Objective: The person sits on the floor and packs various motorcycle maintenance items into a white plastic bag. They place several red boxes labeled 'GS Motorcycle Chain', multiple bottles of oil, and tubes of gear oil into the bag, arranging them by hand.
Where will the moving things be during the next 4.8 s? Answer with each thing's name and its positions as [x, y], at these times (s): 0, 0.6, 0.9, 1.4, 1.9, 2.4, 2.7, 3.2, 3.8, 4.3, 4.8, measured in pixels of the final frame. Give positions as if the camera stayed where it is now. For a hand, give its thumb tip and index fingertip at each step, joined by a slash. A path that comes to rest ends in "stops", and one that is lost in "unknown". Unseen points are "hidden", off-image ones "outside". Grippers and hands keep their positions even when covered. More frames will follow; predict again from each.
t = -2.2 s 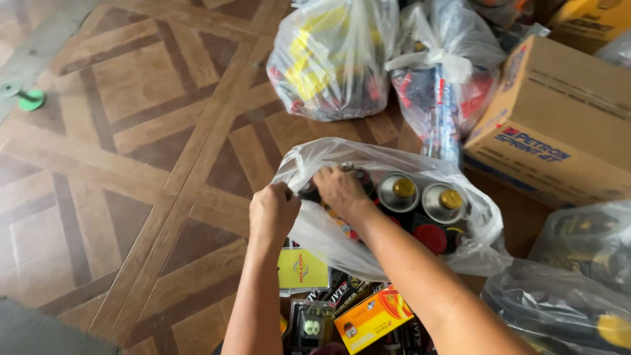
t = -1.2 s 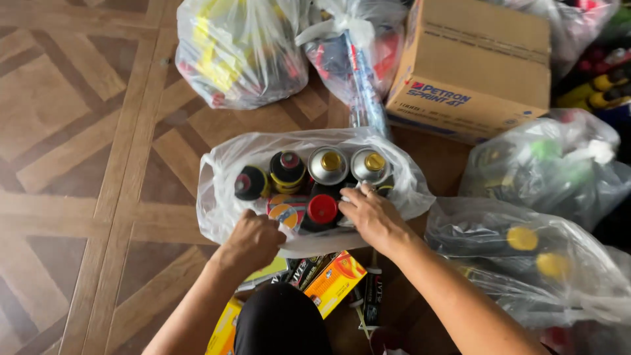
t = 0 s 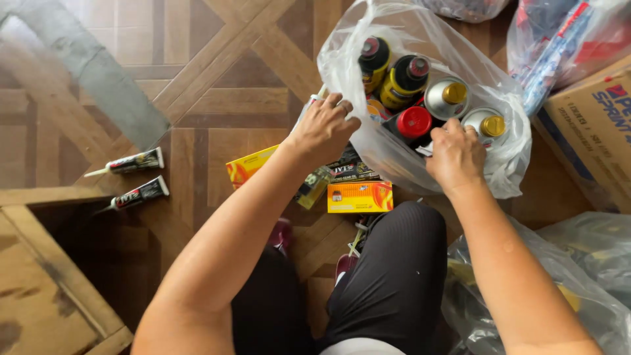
open white plastic bag: [424, 99] [431, 99] [425, 95] [426, 98] [435, 101] [435, 101] [450, 102] [419, 110] [428, 97] [428, 97] [419, 96]
yellow and orange box: [252, 166] [252, 166] [263, 162] [321, 186] [404, 133] [453, 113] [420, 23] [413, 42] [414, 78] [401, 68] [401, 68]
white rag: [427, 149] [426, 144] [430, 137] [442, 127] [431, 116] [397, 138] [378, 151] [361, 148] [344, 145] [372, 134] [378, 143]
left hand: [343, 136]/[354, 125] [246, 156]/[251, 129] [250, 177]/[253, 150] [297, 202]/[312, 169] [348, 159]/[361, 100] [405, 161]/[435, 88] [381, 63]/[399, 24] [408, 72]/[416, 52] [412, 95]/[410, 74] [334, 48]/[325, 44] [320, 155]/[304, 140]
right hand: [435, 154]/[437, 145] [432, 144]/[433, 133] [429, 142]/[433, 124] [441, 129]/[457, 102] [455, 110]/[449, 98] [487, 123]/[459, 107] [369, 151]/[372, 134] [351, 157]/[351, 130] [353, 157]/[351, 123] [367, 131]/[371, 115] [367, 143]/[365, 123]

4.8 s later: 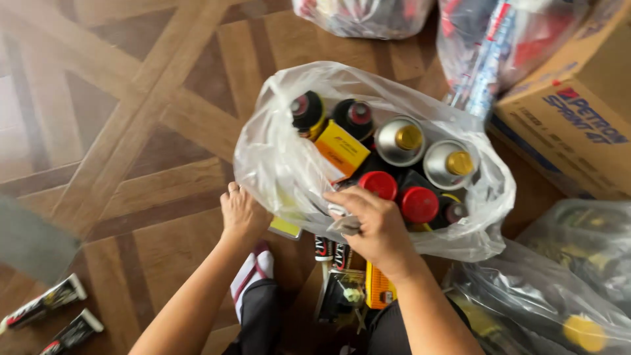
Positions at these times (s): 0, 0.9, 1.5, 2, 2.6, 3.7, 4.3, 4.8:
open white plastic bag: [375, 163] [381, 152] [396, 162] [383, 159] [393, 164] [388, 155] stops
yellow and orange box: [380, 286] [378, 304] [313, 150] [322, 170] [337, 179] stops
white rag: [342, 219] [348, 223] hidden hidden [356, 207] [287, 231] hidden hidden
blister pack with yellow card: [284, 219] [284, 219] [284, 219] [284, 219] [284, 219] [282, 250] [376, 208] [470, 189]
black JVT gear oil tube: hidden hidden hidden hidden hidden [273, 199] [287, 159] [411, 181]
left hand: [280, 210]/[257, 197] [355, 283]/[387, 261] [325, 196]/[290, 130] [324, 199]/[299, 154] [297, 177]/[287, 153] [281, 227]/[281, 210] [324, 223]/[320, 169] [413, 207]/[391, 158]
right hand: [329, 219]/[321, 200] [341, 234]/[345, 179] [323, 228]/[319, 218] [325, 233]/[317, 232] [345, 210]/[343, 201] [286, 229]/[269, 220] [429, 238]/[377, 180] [445, 202]/[419, 189]

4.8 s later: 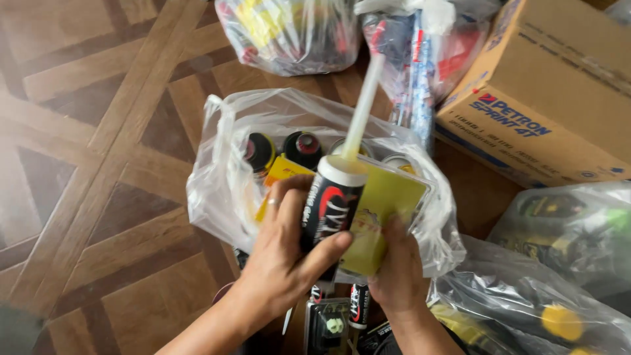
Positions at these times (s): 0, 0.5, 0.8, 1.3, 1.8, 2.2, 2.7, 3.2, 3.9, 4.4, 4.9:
open white plastic bag: [320, 182] [320, 182] [320, 182] [320, 182] [320, 182] [320, 182] [339, 190] [331, 189] [338, 183] [343, 201] [336, 190]
white rag: hidden hidden [381, 208] [450, 206] [453, 208] [370, 215] [367, 204] [401, 241] [274, 182] [401, 148] [453, 235]
blister pack with yellow card: [380, 215] [367, 193] [351, 165] [365, 163] [359, 165] [346, 164] [296, 100] stops
black JVT gear oil tube: [330, 217] [324, 187] [316, 194] [346, 180] [345, 183] [331, 181] [328, 175] [338, 187] [339, 292] outside outside
left hand: [342, 239]/[319, 196] [324, 224]/[305, 151] [311, 217]/[299, 166] [340, 173]/[356, 151] [340, 178]/[355, 160] [315, 183]/[329, 160] [244, 216]/[270, 194] [239, 205]/[242, 206] [248, 226]/[255, 222] [264, 240]/[258, 228] [249, 172]/[241, 168]
right hand: [390, 223]/[367, 214] [351, 225]/[348, 199] [395, 206]/[390, 205] [422, 196]/[448, 176] [424, 200]/[448, 176] [373, 193]/[373, 185] [366, 191]/[372, 187] [414, 220]/[407, 212] [265, 175]/[268, 169] [392, 129]/[386, 93] [463, 239]/[446, 183]

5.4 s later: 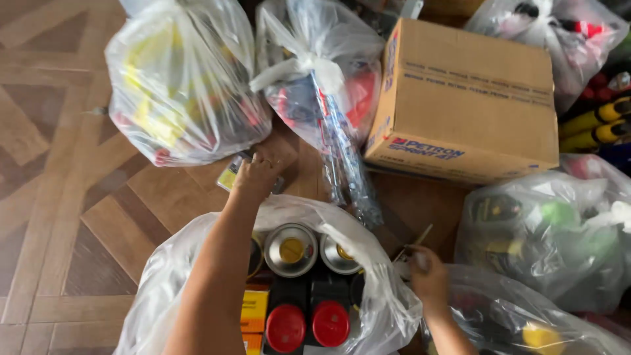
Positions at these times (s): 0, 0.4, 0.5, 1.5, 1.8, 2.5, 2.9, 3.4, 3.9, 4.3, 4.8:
white rag: hidden hidden hidden outside outside outside [341, 350] [394, 320] outside outside outside
blister pack with yellow card: [242, 176] [244, 182] [246, 187] [211, 324] [219, 264] [196, 308] stops
black JVT gear oil tube: [404, 262] [410, 252] [414, 255] [378, 336] [380, 345] [311, 295] [288, 331] [280, 301] [317, 265] stops
left hand: [272, 173]/[279, 160] [278, 176]/[281, 172] [277, 175]/[278, 175] [209, 305]/[182, 268] [220, 274]/[197, 236] outside outside outside/[238, 329] [321, 326]/[321, 308] outside outside
right hand: [406, 266]/[410, 248] [390, 259]/[390, 244] [390, 260]/[393, 242] [383, 349]/[399, 324] outside/[443, 351] outside/[295, 290] [319, 318]/[317, 245] [361, 314]/[359, 282] outside outside outside

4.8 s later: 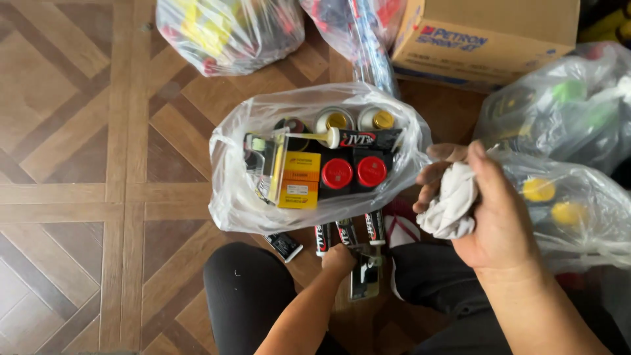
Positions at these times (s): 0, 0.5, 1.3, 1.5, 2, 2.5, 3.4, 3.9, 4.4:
white rag: [451, 202] [382, 222] [397, 207] [336, 219] [306, 231] [285, 240] [271, 193] [286, 187] [245, 194]
blister pack with yellow card: [365, 274] [368, 283] [333, 217] [273, 183] [229, 172] [252, 177] [241, 162] stops
black JVT gear oil tube: [284, 246] [284, 246] [284, 246] [284, 246] [284, 246] [284, 246] [263, 244] [245, 169] [200, 186]
left hand: [356, 258]/[345, 260] [364, 264]/[354, 261] [297, 177]/[290, 148] [245, 156]/[239, 128] [208, 154]/[195, 137] [235, 156]/[224, 143] [221, 214]/[198, 214] [260, 173]/[229, 147] [166, 166]/[188, 144]
right hand: [479, 150]/[434, 151] [349, 215]/[354, 199] [389, 164]/[361, 168] [329, 181]/[310, 176] [291, 225]/[287, 215] [289, 245]/[293, 245] [268, 194]/[258, 169] [287, 145]/[271, 147] [245, 207]/[236, 176]

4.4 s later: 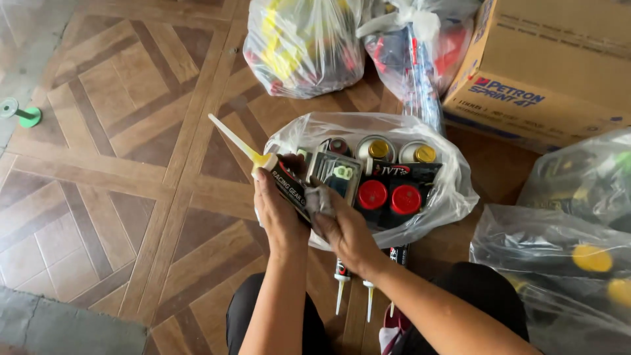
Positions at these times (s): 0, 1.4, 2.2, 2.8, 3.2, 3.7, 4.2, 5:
white rag: [319, 204] [407, 180] [410, 165] [385, 169] [388, 181] [421, 193] [398, 186] [425, 186]
black JVT gear oil tube: [291, 187] hidden hidden [282, 208] stops
black JVT gear oil tube: [342, 268] [342, 268] [339, 267] [353, 297] [326, 158] [399, 195] [387, 167] [421, 163]
left hand: [267, 166]/[284, 151] [354, 212]/[348, 206] [349, 279]/[327, 263] [337, 297]/[344, 275] [344, 195]/[328, 164] [392, 240]/[377, 192] [383, 201]/[370, 174] [376, 210]/[369, 182]
right hand: [319, 216]/[314, 187] [413, 189]/[406, 171] [395, 176]/[405, 154] [381, 177]/[383, 159] [393, 175]/[376, 169] [415, 168]/[405, 154] [389, 190]/[386, 161] [425, 153]/[416, 138]

